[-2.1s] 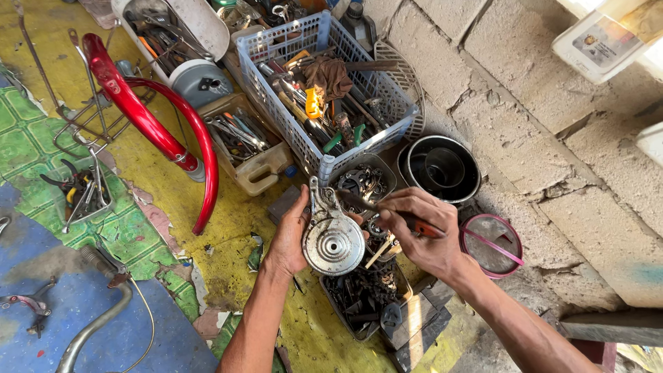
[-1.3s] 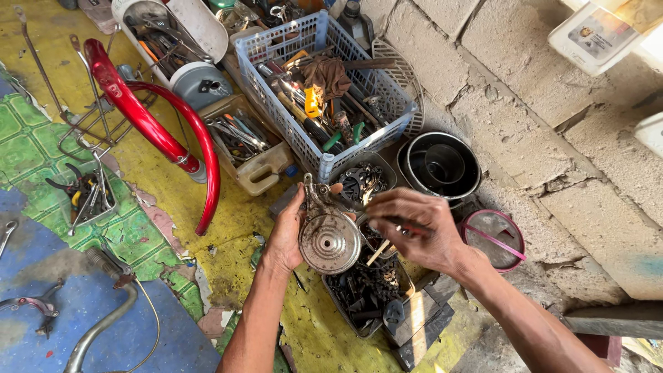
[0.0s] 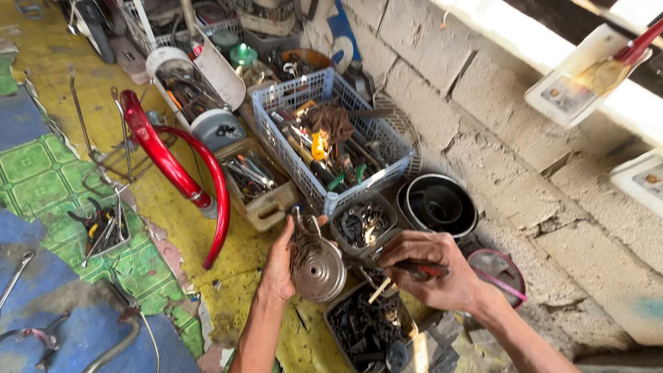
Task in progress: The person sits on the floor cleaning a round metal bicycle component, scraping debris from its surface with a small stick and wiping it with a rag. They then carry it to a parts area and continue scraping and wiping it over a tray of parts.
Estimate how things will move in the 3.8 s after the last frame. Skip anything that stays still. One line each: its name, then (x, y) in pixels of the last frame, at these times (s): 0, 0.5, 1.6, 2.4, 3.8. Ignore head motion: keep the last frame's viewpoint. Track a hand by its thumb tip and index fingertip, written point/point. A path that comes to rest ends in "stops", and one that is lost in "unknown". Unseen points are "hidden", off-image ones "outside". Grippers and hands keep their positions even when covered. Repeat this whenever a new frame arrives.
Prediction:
round metal bicycle band brake: (317, 268) (314, 260) (317, 254) (312, 247) (328, 244)
small red-handled brush: (399, 267) (399, 275) (388, 285) (387, 297) (380, 285)
left hand: (288, 218)/(325, 220) (280, 216)/(315, 214) (280, 216)/(312, 216) (274, 221)/(306, 215) (276, 223)/(309, 220)
right hand: (392, 272)/(384, 265) (386, 277)/(377, 269) (378, 284)/(369, 277) stops

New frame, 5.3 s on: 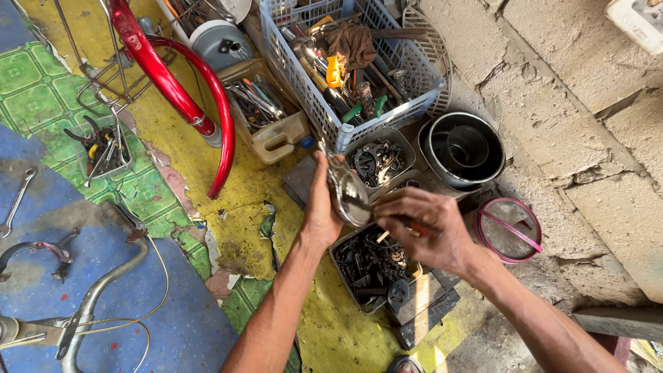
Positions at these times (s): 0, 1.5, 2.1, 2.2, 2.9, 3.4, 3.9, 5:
round metal bicycle band brake: (348, 197) (341, 190) (348, 197) (350, 197) (370, 220) (335, 197) (329, 192) (332, 192)
small red-handled brush: (399, 221) (379, 231) (396, 207) (374, 226) (402, 199) (406, 223) (401, 223) (376, 212)
left hand: (315, 158)/(342, 160) (290, 149)/(332, 148) (303, 150)/(345, 151) (305, 150)/(347, 153) (333, 165)/(373, 174) (287, 150)/(333, 155) (276, 149)/(320, 150) (279, 150)/(322, 153)
right hand: (384, 219)/(377, 212) (380, 236)/(368, 229) (389, 215)/(375, 209) (382, 223)/(371, 215) (390, 201)/(380, 191) (399, 224)/(385, 214) (391, 227)/(376, 224) (386, 219)/(372, 218)

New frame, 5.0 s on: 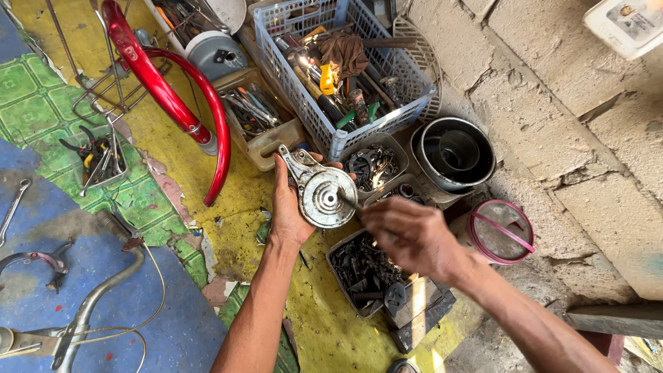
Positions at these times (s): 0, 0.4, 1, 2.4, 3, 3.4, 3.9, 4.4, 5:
round metal bicycle band brake: (327, 197) (335, 200) (341, 204) (329, 228) (317, 203) (312, 190) (315, 190) (325, 193) (323, 203)
small red-handled brush: (371, 216) (372, 242) (373, 234) (405, 219) (410, 224) (399, 227) (365, 245) (379, 235) (381, 244)
left hand: (275, 156)/(317, 158) (285, 159)/(327, 162) (297, 160)/(338, 166) (292, 163)/(340, 182) (273, 162)/(311, 164) (265, 170)/(301, 159) (259, 172)/(302, 161) (267, 155)/(314, 156) (280, 160)/(301, 161)
right hand: (381, 221)/(367, 221) (376, 244)/(362, 238) (370, 234)/(358, 230) (385, 221)/(377, 209) (390, 226)/(382, 215) (383, 223)/(373, 221) (359, 253)/(352, 244) (372, 243)/(365, 234) (380, 250)/(362, 243)

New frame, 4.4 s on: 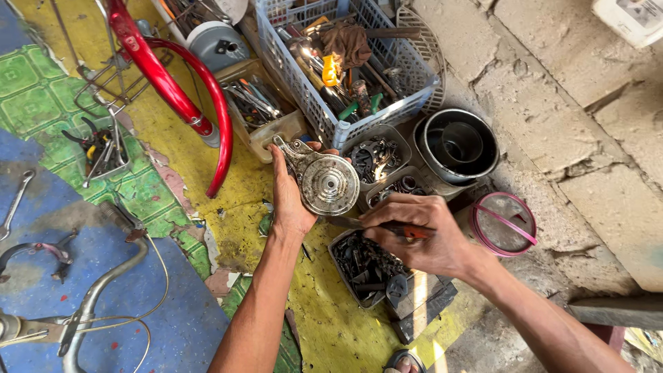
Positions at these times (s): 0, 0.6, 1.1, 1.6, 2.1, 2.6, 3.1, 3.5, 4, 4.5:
round metal bicycle band brake: (327, 184) (325, 195) (321, 198) (323, 198) (325, 196) (311, 182) (316, 188) (319, 186) (313, 188) (318, 197)
small red-handled brush: (381, 226) (384, 235) (366, 229) (366, 218) (395, 218) (403, 217) (395, 221) (404, 210) (432, 189) (416, 198)
left hand: (269, 146)/(316, 148) (282, 152)/(303, 153) (275, 162)/(285, 187) (274, 171)/(306, 183) (276, 176)/(319, 185) (279, 177)/(325, 172) (292, 170)/(327, 174) (289, 163)/(321, 171) (278, 157)/(316, 167) (279, 161)/(325, 162)
right hand: (374, 234)/(367, 225) (382, 241)/(364, 234) (366, 245)/(359, 238) (372, 235)/(363, 235) (389, 215)/(377, 216) (392, 206)/(386, 199) (384, 220)/(378, 209) (397, 201)/(389, 197) (424, 183)/(423, 180) (407, 190)/(405, 190)

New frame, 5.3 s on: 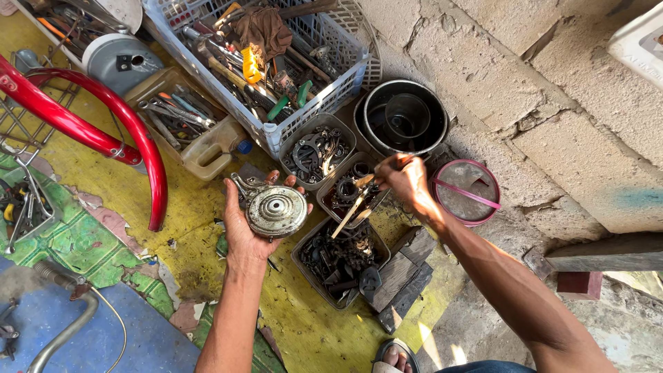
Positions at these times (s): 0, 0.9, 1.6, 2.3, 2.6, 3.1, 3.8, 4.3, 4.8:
round metal bicycle band brake: (276, 209) (268, 212) (274, 216) (273, 214) (273, 213) (293, 217) (294, 218) (291, 217) (288, 218)
small red-handled brush: (375, 175) (351, 201) stops
small dark metal ring part: hidden hidden hidden hidden hidden (367, 178) (366, 172) (368, 172) (379, 152)
left hand: (224, 180)/(274, 172) (218, 183)/(266, 178) (224, 186)/(271, 182) (222, 184)/(269, 180) (222, 183)/(268, 179) (245, 177)/(291, 182) (248, 178)/(291, 184) (245, 177)/(288, 184) (240, 178)/(284, 185)
right hand: (383, 165)/(379, 166) (374, 170)/(385, 186) (350, 200)/(360, 195) (348, 192)/(354, 194) (354, 191)/(355, 189) (367, 173)/(373, 179) (379, 156)/(378, 168) (377, 163)/(377, 173) (386, 154)/(385, 151)

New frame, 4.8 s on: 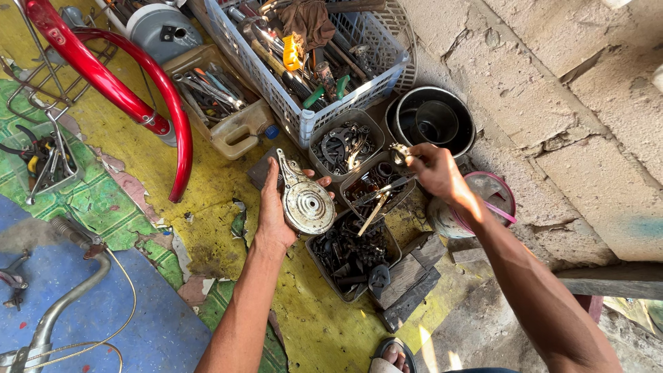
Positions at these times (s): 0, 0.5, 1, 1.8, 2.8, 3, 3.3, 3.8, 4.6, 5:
round metal bicycle band brake: (308, 206) (296, 205) (266, 180) (231, 183) (244, 182) (246, 182) (252, 179) (263, 179) (251, 162) (238, 157)
brown rag: (306, 21) (306, 21) (306, 21) (306, 21) (306, 21) (306, 21) (306, 21) (307, 25) outside (327, 83)
left hand: (268, 161)/(309, 173) (250, 163)/(297, 171) (210, 132)/(267, 145) (143, 129)/(232, 134) (169, 131)/(246, 136) (175, 134)/(247, 138) (181, 134)/(247, 137) (195, 137)/(250, 139) (163, 108)/(244, 112) (128, 92)/(233, 93)
right hand: (407, 158)/(406, 155) (390, 185)/(381, 181) (387, 150)/(381, 150) (389, 170)/(388, 166) (379, 166)/(377, 162) (369, 146)/(368, 141) (351, 65)/(350, 56) (327, 35)/(320, 34) outside (341, 52)/(335, 48)

